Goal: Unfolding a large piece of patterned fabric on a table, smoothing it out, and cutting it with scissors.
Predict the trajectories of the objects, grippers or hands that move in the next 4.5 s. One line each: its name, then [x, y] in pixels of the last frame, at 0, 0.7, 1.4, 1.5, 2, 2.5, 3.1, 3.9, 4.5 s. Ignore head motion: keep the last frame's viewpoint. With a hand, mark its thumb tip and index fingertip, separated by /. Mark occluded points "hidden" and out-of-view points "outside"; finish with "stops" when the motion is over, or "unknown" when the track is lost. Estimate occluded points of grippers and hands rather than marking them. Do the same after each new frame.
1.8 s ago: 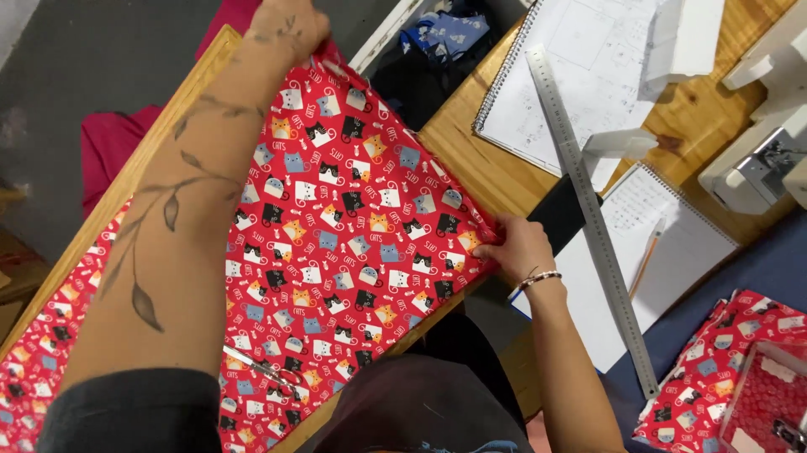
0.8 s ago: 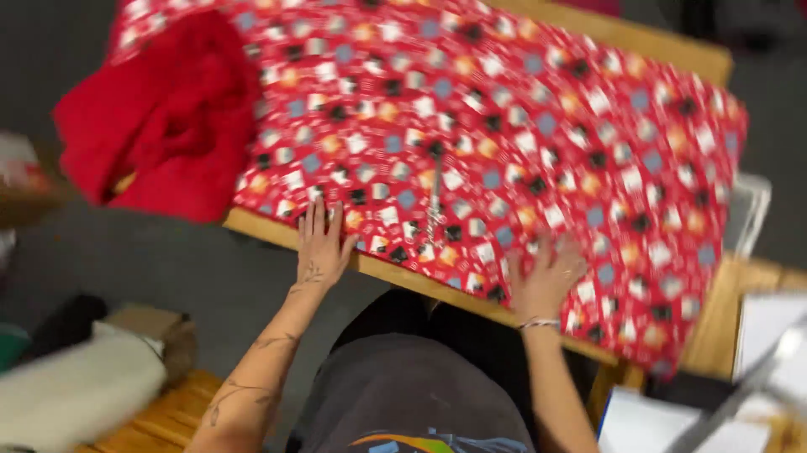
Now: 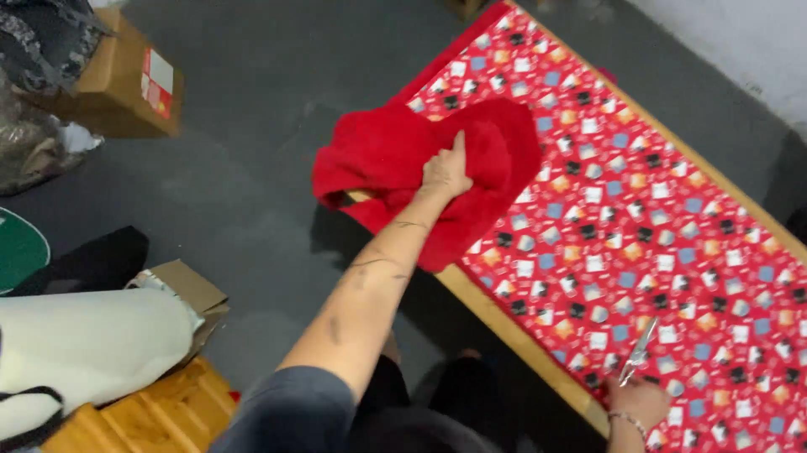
metal scissors: [637, 354] [406, 187] [342, 155] [355, 184] [376, 176] [372, 171] [366, 160] [323, 208] [321, 175]
red plush fabric: [422, 176] [309, 226] [328, 192] [324, 187] [318, 199] [324, 204] [310, 202] [308, 184] [308, 195]
left hand: [467, 182]/[464, 135] [263, 228]/[264, 216] [272, 177]/[291, 155] [265, 171]/[274, 157] [263, 183]/[265, 180] [271, 187]/[264, 185] [245, 185]/[237, 181] [229, 148]/[224, 138] [219, 156]/[241, 155]
right hand: [606, 376]/[623, 384] [384, 192]/[398, 205] [319, 179]/[342, 193] [337, 215]/[361, 226] [375, 199]/[384, 207] [370, 191]/[390, 198] [362, 180]/[382, 192] [302, 231]/[309, 242] [300, 183]/[295, 198]

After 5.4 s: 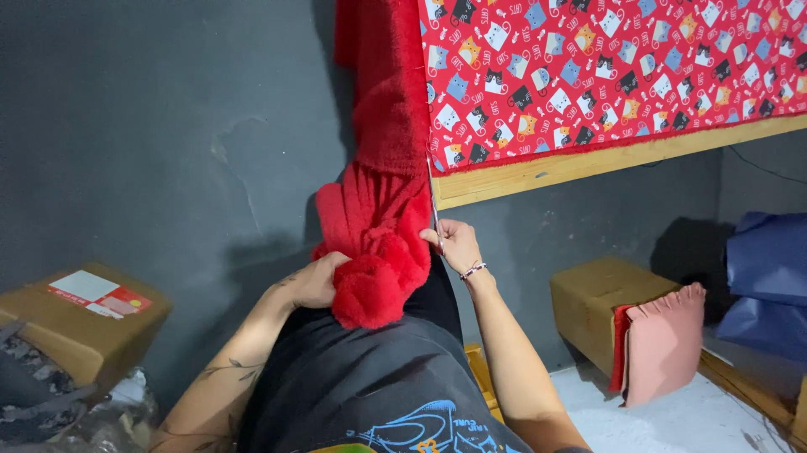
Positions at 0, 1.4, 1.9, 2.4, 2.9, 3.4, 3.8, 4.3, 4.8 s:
metal scissors: [435, 211] [437, 195] [433, 179] [433, 161] [431, 156] [429, 151] [429, 131] [430, 125] [431, 117]
red plush fabric: [376, 226] [389, 221] [390, 218] [388, 219] [387, 217] [387, 208] [375, 185] [382, 150] [389, 129]
left hand: [349, 298]/[353, 291] [403, 262]/[410, 257] [412, 269]/[410, 261] [406, 270]/[406, 266] [411, 272]/[411, 276] [404, 250]/[407, 261] [402, 181]/[410, 205] [418, 116]/[421, 153] [409, 93]/[391, 96]
right hand: [420, 232]/[438, 246] [421, 219]/[441, 239] [416, 202]/[437, 223] [413, 179]/[433, 205] [414, 178]/[431, 203] [412, 166]/[430, 191] [414, 150]/[429, 172] [414, 152]/[435, 172] [420, 146]/[433, 165]

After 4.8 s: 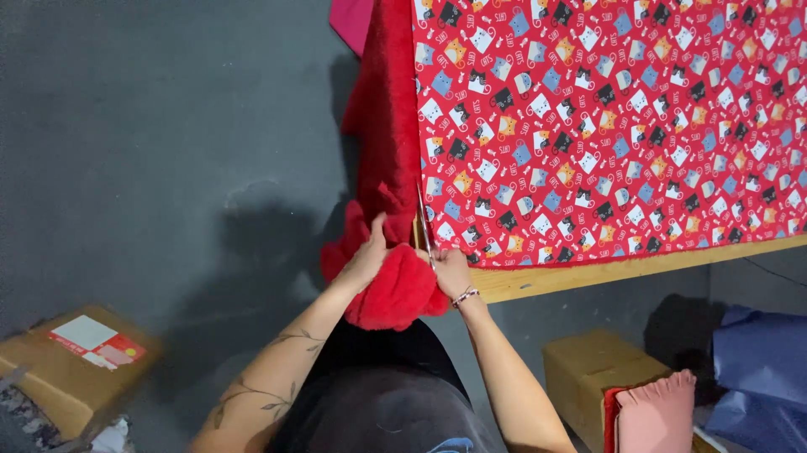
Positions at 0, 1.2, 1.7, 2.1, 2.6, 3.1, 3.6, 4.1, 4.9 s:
metal scissors: [425, 226] [416, 208] [421, 227] [424, 222] [416, 197] [416, 182] [414, 167] [414, 145] [415, 131]
red plush fabric: [385, 245] [361, 196] [369, 190] [357, 187] [354, 184] [355, 179] [354, 179] [347, 171] [344, 180]
left hand: [403, 222]/[389, 212] [406, 212]/[398, 223] [405, 208]/[388, 223] [385, 204]/[369, 221] [390, 211]/[374, 227] [396, 213]/[381, 231] [391, 221]/[373, 234] [383, 207]/[373, 227] [385, 215]/[380, 232]
right hand: [413, 253]/[424, 269] [400, 229]/[415, 248] [407, 250]/[425, 270] [409, 241]/[421, 267] [400, 214]/[418, 234] [397, 200]/[414, 223] [397, 185]/[414, 206] [395, 167]/[409, 190] [396, 152]/[410, 175]

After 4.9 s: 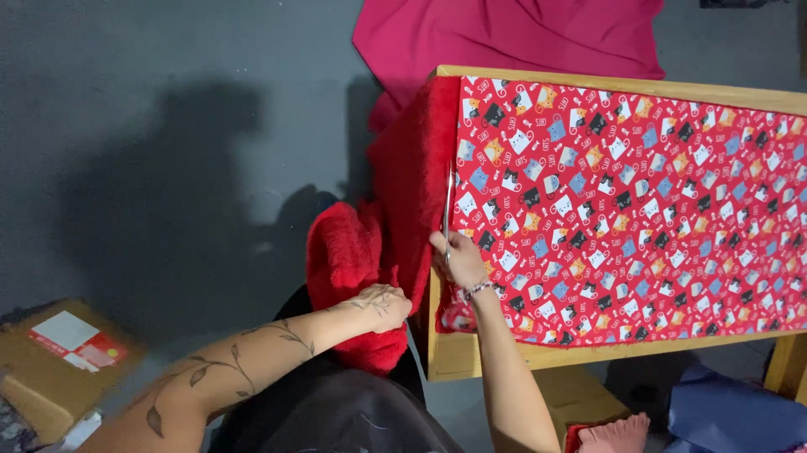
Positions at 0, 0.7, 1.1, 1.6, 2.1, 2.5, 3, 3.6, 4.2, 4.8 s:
metal scissors: [448, 216] [449, 207] [450, 190] [449, 168] [446, 169] [444, 160] [446, 139] [451, 120] [558, 81] [547, 111]
red plush fabric: [372, 252] [377, 249] [378, 245] [377, 242] [383, 243] [380, 245] [381, 242] [381, 244] [359, 259] [341, 305]
left hand: [408, 290]/[402, 309] [421, 296]/[408, 312] [424, 300]/[409, 312] [421, 308]/[404, 316] [417, 319]/[399, 322] [405, 333]/[392, 327] [415, 318]/[388, 320] [401, 320]/[399, 324] [401, 299]/[383, 300] [384, 373]/[347, 355]
right hand: [427, 236]/[436, 256] [431, 223]/[442, 244] [431, 207]/[439, 230] [430, 188]/[440, 210] [427, 182]/[438, 206] [426, 170]/[437, 195] [428, 148]/[439, 176] [431, 126]/[443, 165] [505, 111]/[502, 132] [520, 109]/[491, 109]

